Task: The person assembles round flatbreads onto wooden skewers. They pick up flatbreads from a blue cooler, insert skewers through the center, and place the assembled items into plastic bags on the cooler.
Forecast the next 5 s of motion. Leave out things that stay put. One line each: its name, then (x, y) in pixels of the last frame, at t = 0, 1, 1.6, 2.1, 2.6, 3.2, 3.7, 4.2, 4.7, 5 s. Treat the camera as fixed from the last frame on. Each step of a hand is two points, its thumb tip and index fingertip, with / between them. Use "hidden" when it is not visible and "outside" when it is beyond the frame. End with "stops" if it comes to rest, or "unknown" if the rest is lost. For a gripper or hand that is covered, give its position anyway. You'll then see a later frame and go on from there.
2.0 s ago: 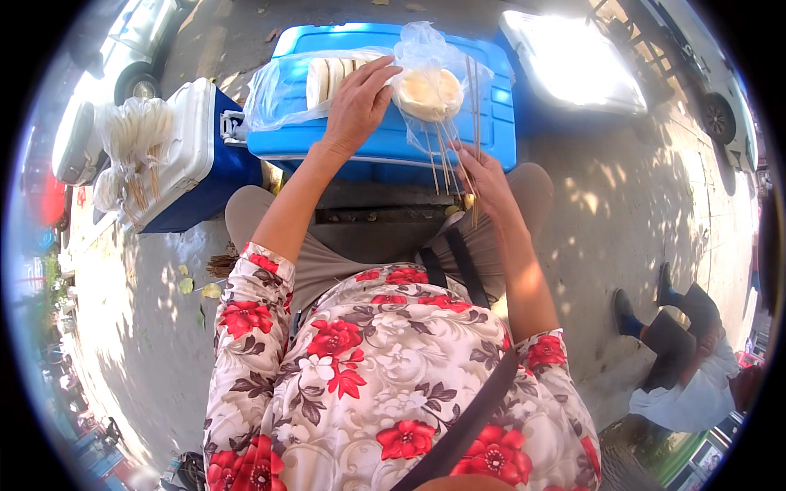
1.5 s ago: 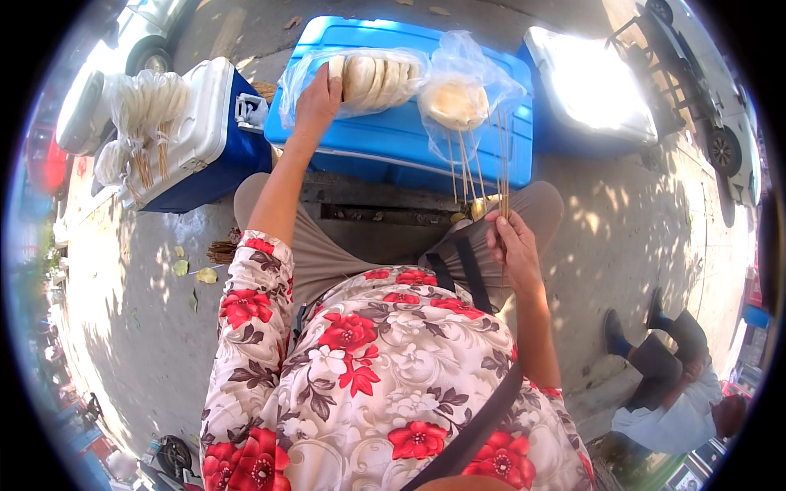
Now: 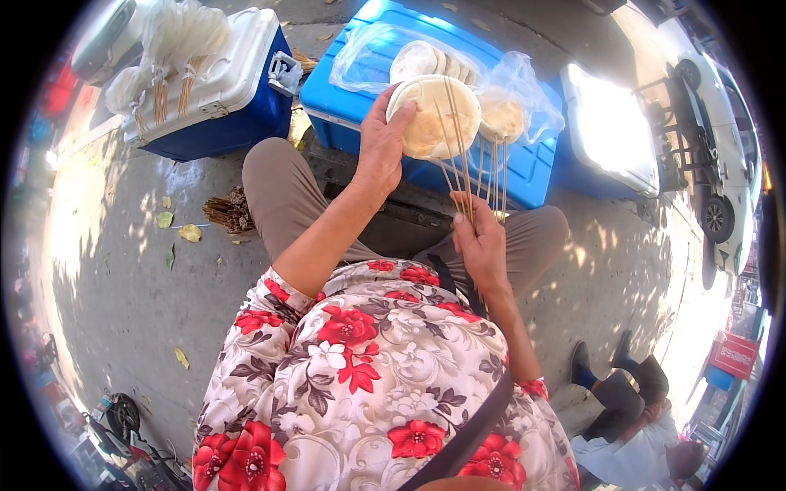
round flatbread: (434, 117) (404, 96) (424, 119) (419, 130) (325, 119) (524, 210) (525, 116) (508, 101) stops
bunch of wooden skewers: (459, 172) (474, 201) (469, 187) (450, 157) (403, 167) (540, 277) (533, 173) (498, 168) (505, 140) (506, 152)
left hand: (414, 102)/(410, 88) (388, 84)/(380, 73) (411, 107)/(399, 89) (408, 123)/(398, 105) (312, 116)/(301, 103) (462, 155)/(463, 123) (495, 95)/(507, 77) (457, 137)/(447, 124) (470, 142)/(462, 149) (468, 144)/(459, 150)
right hand: (457, 214)/(455, 197) (478, 247)/(478, 222) (465, 214)/(464, 194) (447, 181)/(450, 175) (420, 172)/(418, 165) (532, 305)/(522, 295) (514, 191)/(501, 184) (483, 187)/(501, 179) (501, 174)/(504, 165) (503, 172)/(511, 171)

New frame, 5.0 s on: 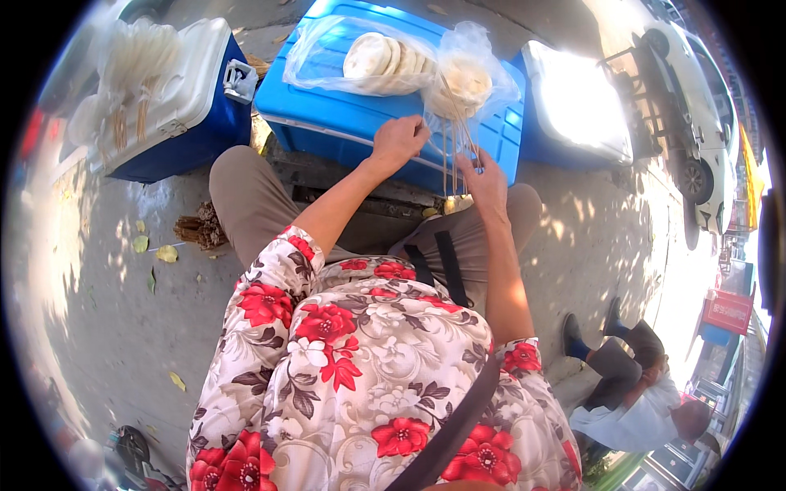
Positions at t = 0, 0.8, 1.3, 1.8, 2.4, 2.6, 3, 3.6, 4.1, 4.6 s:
round flatbread: (366, 58) (366, 58) (366, 58) (390, 55) (363, 56) (350, 51) (373, 73) (355, 80) (352, 96) (360, 116)
bunch of wooden skewers: (468, 135) (599, 436) (599, 411) (573, 437) (428, 178) (421, 173) (449, 161) (433, 185) (415, 184) (394, 167)
left hand: (428, 131)/(420, 138) (395, 166)/(395, 162) (386, 170)/(388, 165) (406, 61)/(385, 37) (363, 80)/(378, 57) (350, 73)/(358, 53) (340, 69)/(337, 53) (320, 68)/(324, 61) (323, 83)/(323, 73) (332, 105)/(334, 93)

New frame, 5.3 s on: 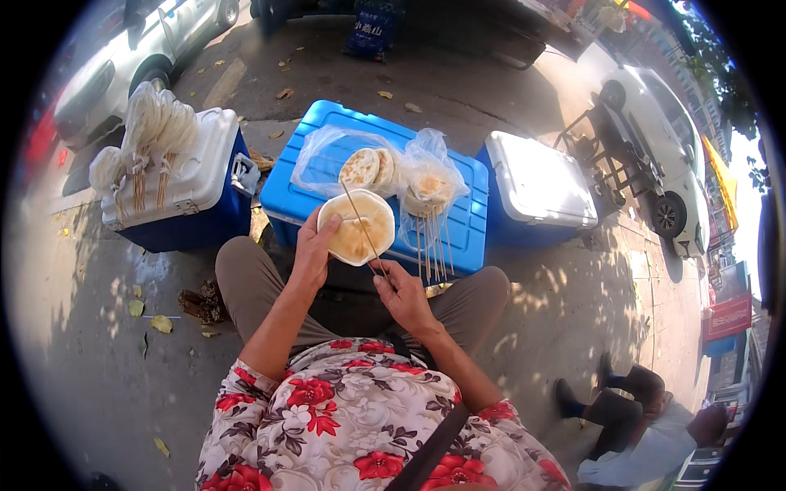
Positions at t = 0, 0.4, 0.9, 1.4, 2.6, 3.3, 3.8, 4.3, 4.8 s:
round flatbread: (356, 226) (362, 229) (320, 204) (336, 214) (377, 190) (326, 167) stops
bunch of wooden skewers: (371, 243) (375, 254) (374, 278) (378, 282) (401, 240) (326, 232) stops
left hand: (338, 213)/(339, 202) (346, 217)/(346, 203) (304, 194)/(299, 186) (322, 205)/(316, 192) (318, 187)/(307, 165) (194, 321)/(189, 316) (199, 308)/(192, 308) (177, 302)/(175, 303) (190, 320)/(185, 319)
right hand: (379, 279)/(376, 264) (379, 281)/(373, 268) (414, 318)/(408, 297) (408, 305)/(400, 281) (413, 255)/(401, 254) (362, 249)/(363, 257) (276, 276)/(283, 282) (275, 286)/(281, 292) (193, 305)/(199, 322)

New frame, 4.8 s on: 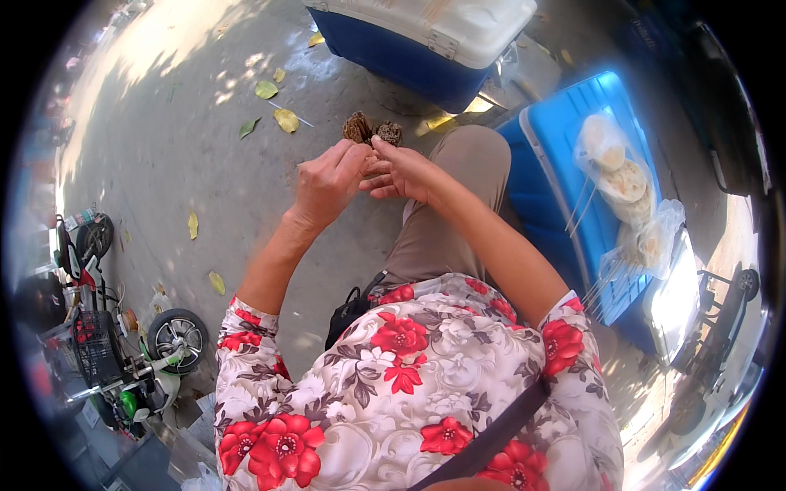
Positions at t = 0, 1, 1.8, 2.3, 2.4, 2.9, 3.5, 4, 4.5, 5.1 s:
round flatbread: (625, 183) (625, 183) (625, 183) (625, 183) (625, 183) (622, 180) (602, 161) (607, 191) (606, 227) (590, 183)
bunch of wooden skewers: (367, 153) (434, 192) (429, 172) (623, 237) (640, 273) (602, 293) (608, 275) (598, 273) (605, 266) (593, 264)
left hand: (370, 162)/(365, 158) (348, 125)/(341, 123) (366, 147)/(365, 140) (576, 204)/(584, 194) (606, 186)/(610, 174) (618, 184)/(627, 169) (600, 141)/(595, 128) (613, 170)/(612, 154) (612, 211)/(614, 196) (600, 172)/(594, 152)
right hand: (373, 143)/(362, 162) (438, 197)/(418, 193) (431, 178)/(411, 184) (610, 240)/(594, 219) (618, 280)/(608, 258) (585, 310)/(585, 289) (580, 312)/(585, 291) (574, 312)/(577, 291) (580, 292)/(578, 274) (578, 297)/(568, 290)

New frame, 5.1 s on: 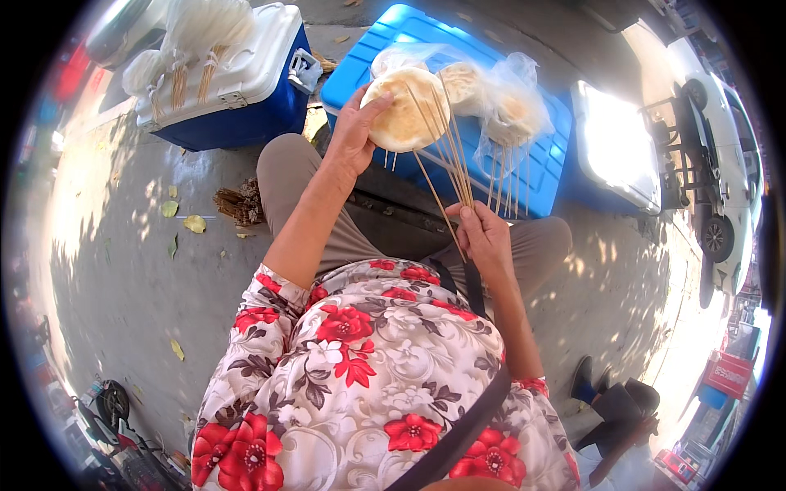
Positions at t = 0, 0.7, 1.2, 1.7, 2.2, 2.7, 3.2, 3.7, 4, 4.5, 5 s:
round flatbread: (405, 109) (382, 97) (402, 114) (423, 137) (418, 141) (437, 106) (406, 73) stops
round flatbread: (459, 83) (459, 83) (459, 83) (459, 83) (459, 83) (459, 83) (459, 83) (457, 86) (450, 75) (420, 89) (417, 90)
bunch of wooden skewers: (456, 172) (469, 197) (464, 192) (463, 180) (466, 187) (480, 152) (419, 116) (481, 209) (490, 196) (494, 190) (483, 200)
left hand: (392, 94)/(388, 83) (369, 85)/(363, 74) (391, 99)/(382, 85) (419, 124)/(411, 107) (412, 128)/(403, 117) (389, 86)/(388, 65) (382, 90)/(389, 68) (468, 102)/(457, 75) (445, 87)/(444, 66) (396, 74)/(395, 68) (395, 72)/(393, 64)
right hand: (461, 211)/(452, 212) (468, 250)/(469, 232) (460, 234)/(459, 216) (452, 215)/(448, 194) (461, 221)/(454, 207) (474, 178)/(467, 163) (418, 131)/(411, 125) (472, 229)/(462, 224) (479, 218)/(470, 206) (474, 238)/(475, 224) (474, 255)/(470, 229)

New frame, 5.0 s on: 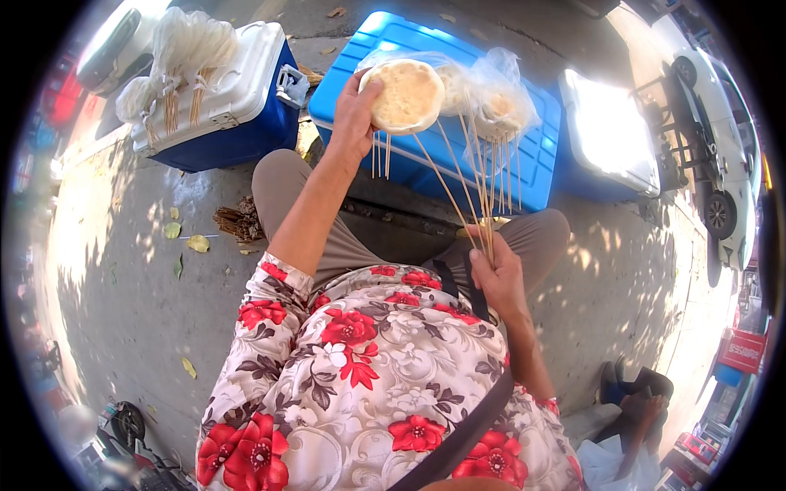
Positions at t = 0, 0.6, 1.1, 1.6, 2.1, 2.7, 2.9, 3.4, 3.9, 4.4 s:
round flatbread: (403, 96) (417, 111) (431, 127) (398, 113) (390, 106) (418, 127) (422, 131) (426, 140) (413, 98) (396, 78)
bunch of wooden skewers: (479, 199) (457, 181) (455, 173) (458, 186) (464, 196) (463, 181) (458, 176) (456, 165) (442, 127) (459, 143)
left hand: (381, 79)/(378, 71) (398, 97)/(399, 85) (413, 112)/(415, 98) (386, 98)/(381, 88) (379, 93)/(373, 82) (407, 113)/(402, 97) (413, 119)/(408, 103) (418, 128)/(412, 113) (380, 78)/(378, 59) (424, 105)/(435, 87)
right hand: (474, 255)/(468, 229) (455, 230)/(452, 207) (447, 207)/(442, 184) (461, 230)/(451, 216) (471, 248)/(463, 226) (458, 221)/(452, 198) (452, 210)/(446, 188) (448, 194)/(443, 186) (435, 135)/(426, 135) (454, 165)/(441, 168)

